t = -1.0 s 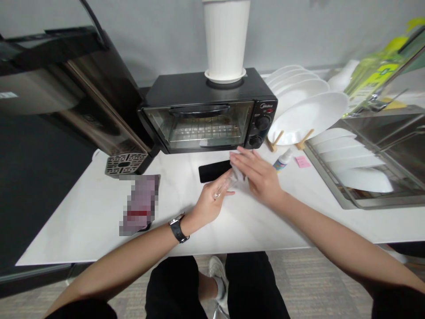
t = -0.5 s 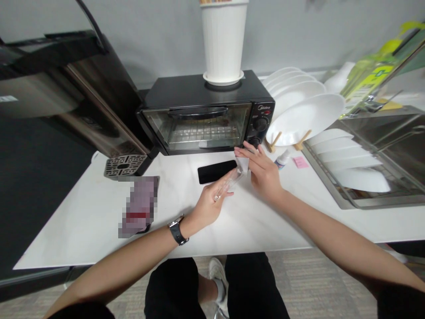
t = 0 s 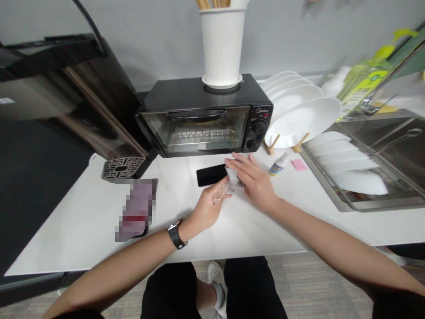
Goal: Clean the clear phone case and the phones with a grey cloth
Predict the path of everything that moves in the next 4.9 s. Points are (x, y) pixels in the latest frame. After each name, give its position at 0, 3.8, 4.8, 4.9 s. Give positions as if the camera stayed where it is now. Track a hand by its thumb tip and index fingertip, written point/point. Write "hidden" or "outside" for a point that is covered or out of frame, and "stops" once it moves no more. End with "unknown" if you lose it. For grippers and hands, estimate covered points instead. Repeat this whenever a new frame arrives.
grey cloth: (232, 175) (220, 190) (242, 186) (232, 199)
left hand: (229, 192)/(234, 185) (228, 191)/(227, 184) (228, 193)/(235, 189) (231, 198)/(229, 207)
right hand: (238, 178)/(221, 166) (233, 194)/(213, 179) (244, 188)/(233, 172) (241, 198)/(227, 193)

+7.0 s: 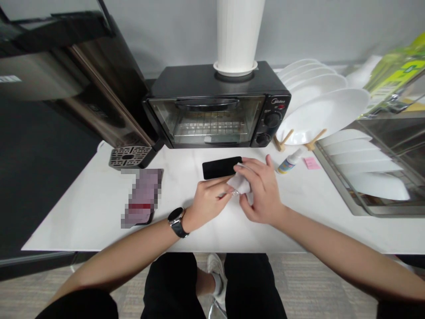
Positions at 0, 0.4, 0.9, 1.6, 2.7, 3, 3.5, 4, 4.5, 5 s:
clear phone case: (232, 188) (233, 185) (233, 185) (234, 181) (233, 185) (228, 186) (229, 186) (228, 169) (230, 177) (231, 169)
grey cloth: (241, 183) (232, 195) (231, 196) (234, 192) (234, 195) (237, 188) (235, 184) (248, 164) (241, 168) (243, 155)
left hand: (230, 188)/(228, 200) (233, 192)/(224, 204) (235, 194)/(226, 203) (233, 190)/(229, 199) (235, 191)/(223, 202) (231, 188)/(221, 201) (234, 188)/(225, 200) (229, 172)/(223, 164) (236, 178)/(235, 176) (228, 170)/(227, 162)
right hand: (239, 200)/(229, 175) (233, 206)/(220, 183) (228, 212)/(222, 181) (229, 209)/(226, 177) (231, 208)/(219, 183) (229, 208)/(218, 182) (235, 195)/(222, 177) (259, 154)/(252, 163) (246, 168)/(240, 145) (249, 164)/(245, 143)

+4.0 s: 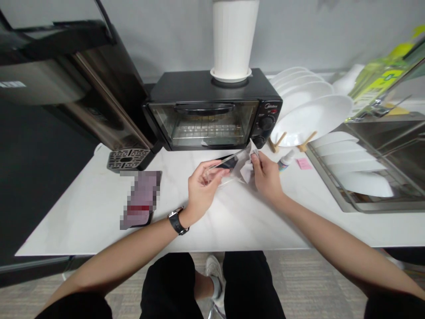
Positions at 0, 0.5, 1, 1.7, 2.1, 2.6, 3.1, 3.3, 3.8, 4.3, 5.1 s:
clear phone case: (226, 168) (228, 177) (229, 169) (231, 159) (231, 163) (230, 160) (229, 162) (228, 163) (230, 162) (230, 166) (225, 162)
grey cloth: (245, 164) (238, 167) (240, 155) (237, 159) (239, 155) (235, 159) (235, 162) (234, 161) (232, 167) (238, 157) (233, 164)
left hand: (227, 171)/(221, 164) (233, 177)/(232, 175) (226, 169)/(225, 162) (226, 175)/(220, 157) (231, 182)/(227, 157) (229, 180)/(230, 158) (227, 182)/(224, 170) (229, 184)/(227, 171) (226, 182)/(222, 167) (230, 185)/(229, 165) (227, 195)/(225, 161)
right hand: (255, 154)/(249, 163) (242, 168)/(237, 146) (246, 164)/(242, 144) (230, 186)/(223, 161) (229, 183)/(226, 153) (240, 170)/(231, 150) (235, 176)/(227, 160) (231, 185)/(225, 157) (233, 186)/(223, 165) (234, 179)/(232, 150) (227, 192)/(224, 159)

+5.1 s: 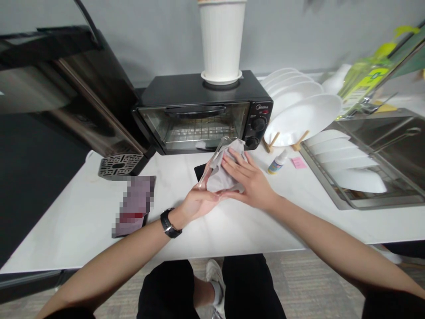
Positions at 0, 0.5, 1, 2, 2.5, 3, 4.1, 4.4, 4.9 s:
clear phone case: (218, 166) (219, 167) (214, 162) (212, 165) (221, 179) (236, 207) (229, 213) (231, 218) (234, 218)
grey cloth: (226, 167) (243, 160) (231, 174) (233, 175) (243, 170) (244, 162) (250, 201) (236, 218) (248, 217)
left hand: (221, 199)/(218, 164) (210, 168)/(221, 154) (192, 159)/(211, 151) (198, 159)/(218, 158) (222, 177)/(222, 166) (237, 204)/(241, 186) (225, 231)/(205, 194) (221, 232)/(205, 194) (221, 232)/(209, 194)
right hand: (222, 196)/(217, 162) (247, 161)/(238, 167) (243, 161)/(227, 169) (250, 156)/(225, 170) (260, 149)/(239, 157) (249, 154)/(246, 152) (233, 233)/(236, 199) (227, 252)/(225, 216) (235, 242)/(232, 214)

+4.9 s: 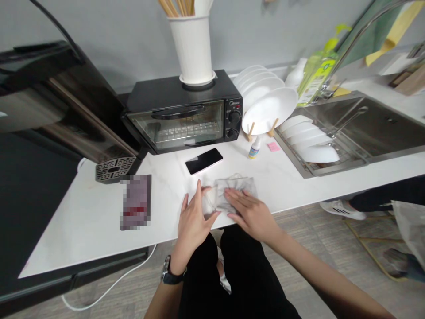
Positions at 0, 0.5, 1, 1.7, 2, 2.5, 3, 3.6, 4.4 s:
grey cloth: (234, 194) (238, 190) (239, 185) (219, 205) (219, 197) (220, 201) (222, 202) (246, 191) (221, 196)
right hand: (225, 215)/(220, 194) (229, 207)/(226, 188) (225, 203)/(222, 186) (216, 222)/(212, 199) (212, 214)/(213, 191) (211, 221)/(210, 195) (220, 220)/(216, 199) (230, 208)/(228, 188) (219, 220)/(209, 198)

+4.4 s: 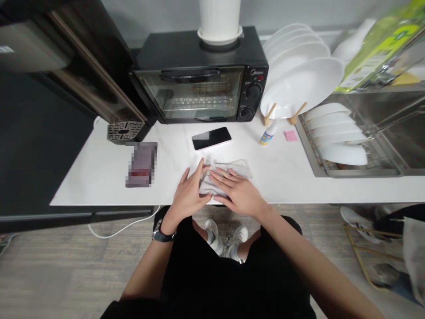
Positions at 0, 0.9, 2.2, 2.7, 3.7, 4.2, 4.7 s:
clear phone case: (228, 173) (221, 192) (219, 194) (216, 191) (226, 196) stops
grey cloth: (219, 177) (245, 177) (217, 188) (243, 174) (254, 159) (245, 167) (242, 167)
pink phone with black screen: (211, 138) (211, 138) (211, 138) (211, 138) (210, 134) (217, 172) (215, 177)
left hand: (209, 193)/(205, 160) (211, 192)/(205, 159) (206, 197)/(207, 164) (200, 178)/(204, 176) (205, 139)/(204, 141) (209, 160)/(208, 168) (209, 194)/(203, 167)
right hand: (213, 199)/(207, 177) (231, 190)/(230, 171) (210, 203)/(203, 184) (237, 172)/(232, 165) (259, 161)/(251, 155) (240, 163)/(235, 160) (239, 162)/(238, 165)

